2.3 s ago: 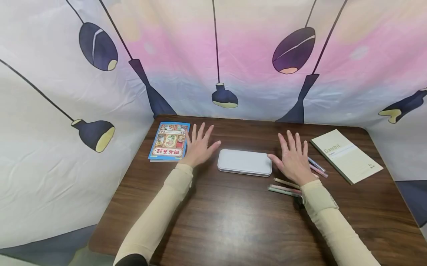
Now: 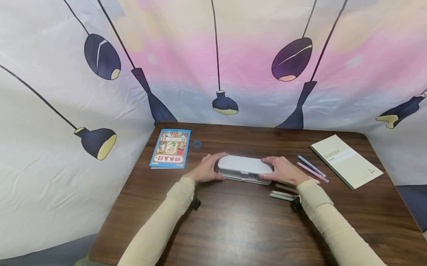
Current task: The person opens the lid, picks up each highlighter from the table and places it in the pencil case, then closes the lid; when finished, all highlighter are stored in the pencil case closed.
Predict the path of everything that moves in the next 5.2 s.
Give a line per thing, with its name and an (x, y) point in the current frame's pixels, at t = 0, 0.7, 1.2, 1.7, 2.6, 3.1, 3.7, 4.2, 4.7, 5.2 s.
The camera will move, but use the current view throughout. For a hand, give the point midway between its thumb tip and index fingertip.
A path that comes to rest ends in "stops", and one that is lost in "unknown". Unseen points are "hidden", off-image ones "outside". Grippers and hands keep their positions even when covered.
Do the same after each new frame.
white pencil case: (245, 168) (246, 163) (246, 159) stops
green highlighter: (284, 197) (284, 197) (284, 197) (284, 197) (284, 197) (284, 197) (284, 197) (285, 196) (252, 171) (236, 172)
right hand: (255, 169) (261, 152) (265, 144) (261, 146) (265, 172) (282, 182) (297, 204) (294, 201) (260, 174) (243, 173)

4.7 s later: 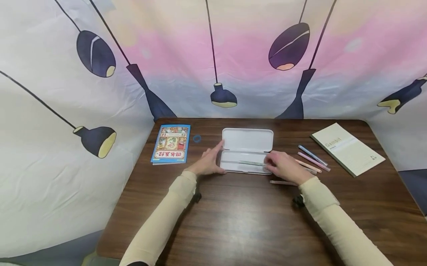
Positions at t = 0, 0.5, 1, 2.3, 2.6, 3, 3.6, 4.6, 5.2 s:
green highlighter: (253, 163) (236, 165) stops
coral pink highlighter: (284, 183) (284, 183) (284, 183) (284, 183) (287, 182) (276, 174) (244, 164) (238, 164) (238, 164)
right hand: (261, 167) (243, 166) (245, 167) (296, 187) (294, 187) (283, 176) (249, 164) (254, 163) (297, 176)

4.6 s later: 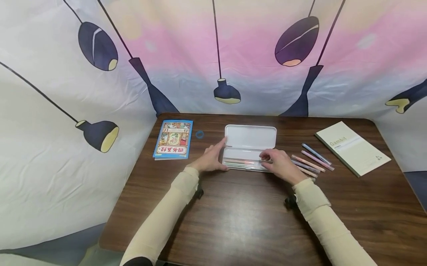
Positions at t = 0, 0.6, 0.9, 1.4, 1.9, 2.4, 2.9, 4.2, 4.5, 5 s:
yellow highlighter: (305, 180) (305, 180) (303, 177) (301, 175) (289, 168) (263, 160) (241, 160) stops
right hand: (257, 161) (301, 175) (303, 177) (302, 178) (294, 170) (268, 162) (249, 160) (282, 163) (308, 169) (309, 172)

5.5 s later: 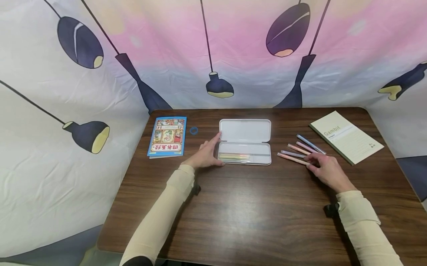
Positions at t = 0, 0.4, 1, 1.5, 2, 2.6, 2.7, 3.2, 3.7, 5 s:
pale pink highlighter: (294, 159) (275, 150) (237, 148) stops
grey-purple highlighter: (294, 154) (294, 154) (294, 154) (294, 154) (294, 154) (294, 154) (300, 155) (297, 155) (269, 146) (235, 146)
right hand: (302, 164) (280, 153) (244, 148) (248, 147) (275, 150) (304, 158) (306, 159) (304, 160) (275, 149) (257, 146)

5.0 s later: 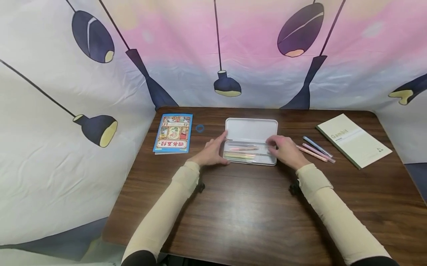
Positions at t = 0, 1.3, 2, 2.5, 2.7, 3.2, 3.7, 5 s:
peach orange highlighter: hidden (310, 152) (301, 150) (263, 145) (246, 146) (242, 148) stops
right hand: (263, 146) (317, 158) (309, 154) (268, 147) (255, 147) (251, 148) (285, 149) (321, 156)

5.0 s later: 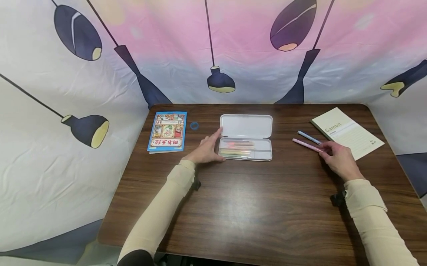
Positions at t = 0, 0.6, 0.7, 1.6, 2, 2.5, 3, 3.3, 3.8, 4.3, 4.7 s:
lilac pink highlighter: (308, 146) (284, 140) (278, 140) (237, 143) stops
blue highlighter: (310, 138) (310, 138) (310, 138) (310, 138) (310, 138) (310, 138) (311, 140) (312, 140) (310, 137) (286, 134) (259, 137)
right hand: (315, 150) (291, 143) (284, 143) (244, 145) (252, 144) (291, 142) (320, 143) (319, 143) (315, 141) (291, 135) (266, 136)

